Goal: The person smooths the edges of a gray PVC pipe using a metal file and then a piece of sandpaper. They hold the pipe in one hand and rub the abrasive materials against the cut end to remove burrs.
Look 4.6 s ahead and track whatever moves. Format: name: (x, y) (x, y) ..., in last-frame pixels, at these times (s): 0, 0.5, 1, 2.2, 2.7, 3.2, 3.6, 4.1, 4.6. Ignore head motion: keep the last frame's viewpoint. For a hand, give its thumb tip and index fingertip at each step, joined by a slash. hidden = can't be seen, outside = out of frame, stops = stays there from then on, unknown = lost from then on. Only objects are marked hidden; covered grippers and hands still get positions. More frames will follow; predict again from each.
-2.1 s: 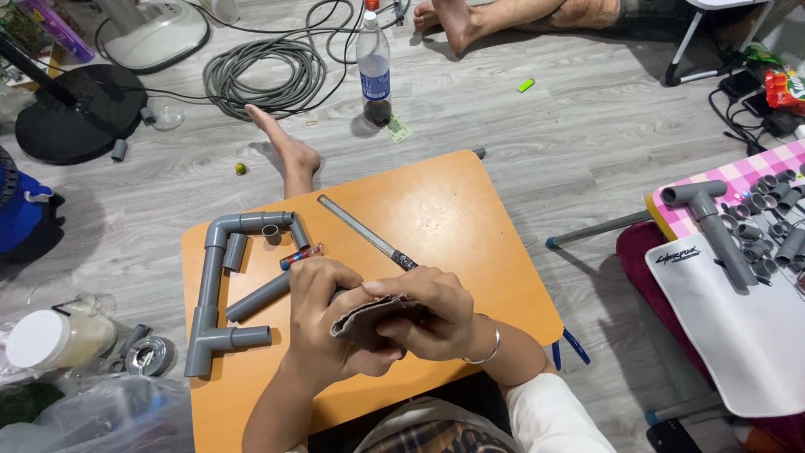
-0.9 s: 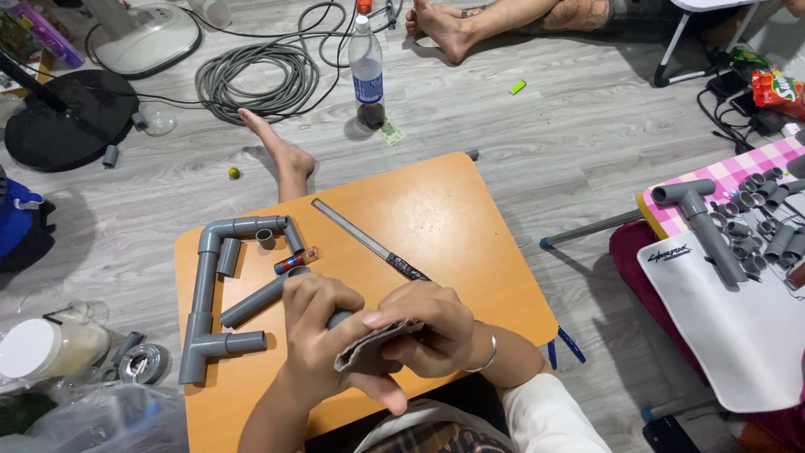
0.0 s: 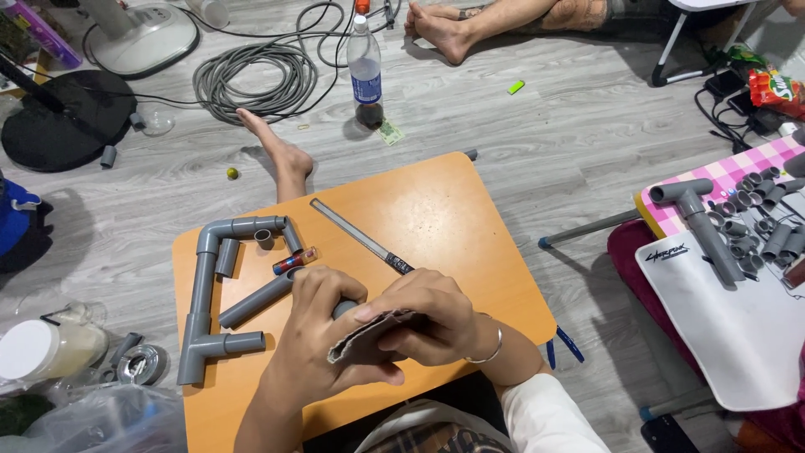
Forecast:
short gray PVC pipe: (343, 310) (344, 304) (345, 312) (352, 315) (349, 324) (358, 319) (364, 321) (351, 333) (344, 344)
folded dark sandpaper: (370, 337) (363, 338) (374, 335) (369, 359) (382, 359) (375, 361) (363, 370) (390, 355) (429, 340)
left hand: (406, 389)/(392, 306) (397, 358)/(388, 305) (411, 380)/(394, 304) (413, 380)/(394, 321) (410, 382)/(396, 324) (413, 376)/(394, 328) (413, 382)/(404, 338) (410, 387)/(398, 326) (417, 374)/(372, 333)
right hand: (379, 344)/(368, 313) (378, 348)/(361, 311) (383, 343)/(373, 312) (379, 359)/(367, 335) (386, 349)/(378, 333) (382, 355)/(369, 342) (379, 374)/(357, 347) (397, 354)/(388, 327) (422, 349)/(429, 319)

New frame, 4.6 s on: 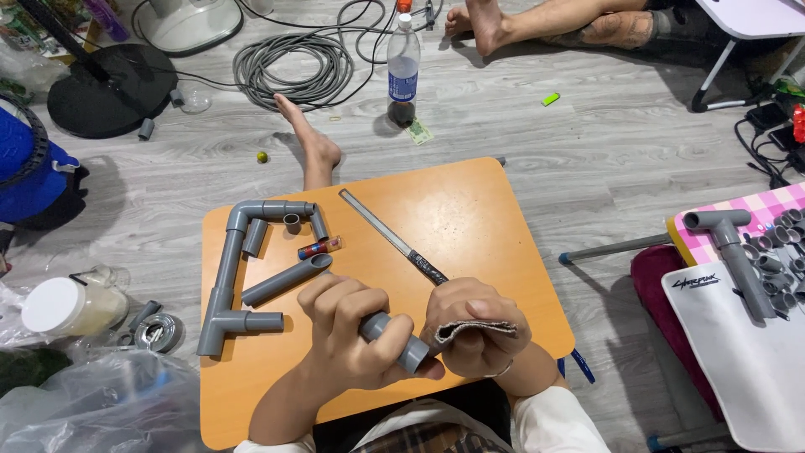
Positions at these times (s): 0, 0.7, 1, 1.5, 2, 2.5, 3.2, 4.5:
short gray PVC pipe: (379, 328) (385, 311) (391, 307) (383, 319) (383, 316) (395, 318) (376, 329) (391, 322)
folded dark sandpaper: (472, 332) (426, 342) (400, 352) (424, 350) (420, 348) (402, 368) (461, 336) (396, 366)
left hand: (448, 365)/(407, 321) (441, 368)/(422, 302) (440, 367)/(427, 318) (443, 385)/(427, 319) (443, 383)/(423, 309) (445, 381)/(434, 331) (439, 373)/(406, 324) (435, 377)/(426, 344)
right hand: (462, 340)/(475, 311) (424, 343)/(423, 320) (408, 355)/(396, 326) (428, 350)/(423, 322) (422, 349)/(420, 323) (411, 371)/(396, 339) (449, 342)/(464, 315) (407, 372)/(394, 329)

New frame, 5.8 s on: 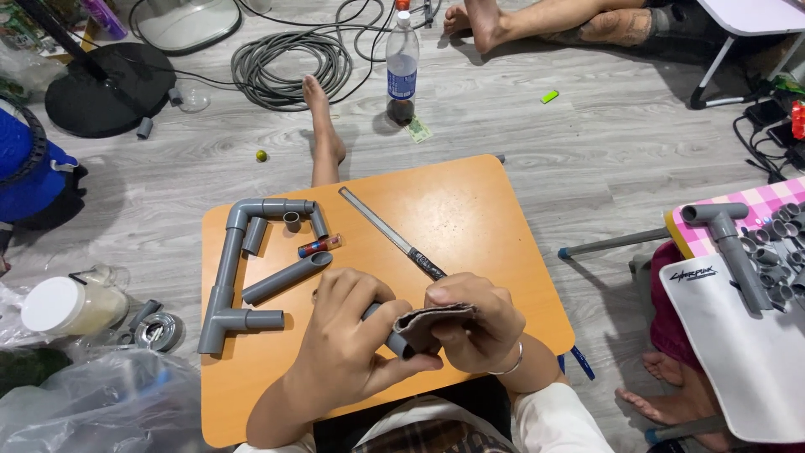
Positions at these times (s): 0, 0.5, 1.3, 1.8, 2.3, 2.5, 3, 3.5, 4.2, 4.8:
short gray PVC pipe: (376, 316) (392, 316) hidden hidden hidden hidden hidden (385, 306) (384, 313) (359, 281)
folded dark sandpaper: (430, 325) (402, 352) (407, 325) (407, 320) (406, 318) (407, 318) (409, 320) (411, 323) (435, 318) (452, 247)
left hand: (444, 363)/(411, 318) (443, 374)/(430, 331) (443, 359)/(431, 314) (440, 352)/(428, 318) (439, 352)/(427, 319) (439, 351)/(425, 319) (440, 349)/(425, 314) (443, 358)/(424, 319) (446, 352)/(421, 311) (427, 324)/(390, 264)
right hand: (435, 325)/(436, 296) (412, 363)/(396, 323) (411, 340)/(391, 297) (409, 335)/(392, 290) (409, 334)/(391, 288) (410, 333)/(392, 289) (410, 332)/(397, 293) (416, 329)/(403, 297) (442, 315)/(439, 291) (447, 257)/(462, 230)

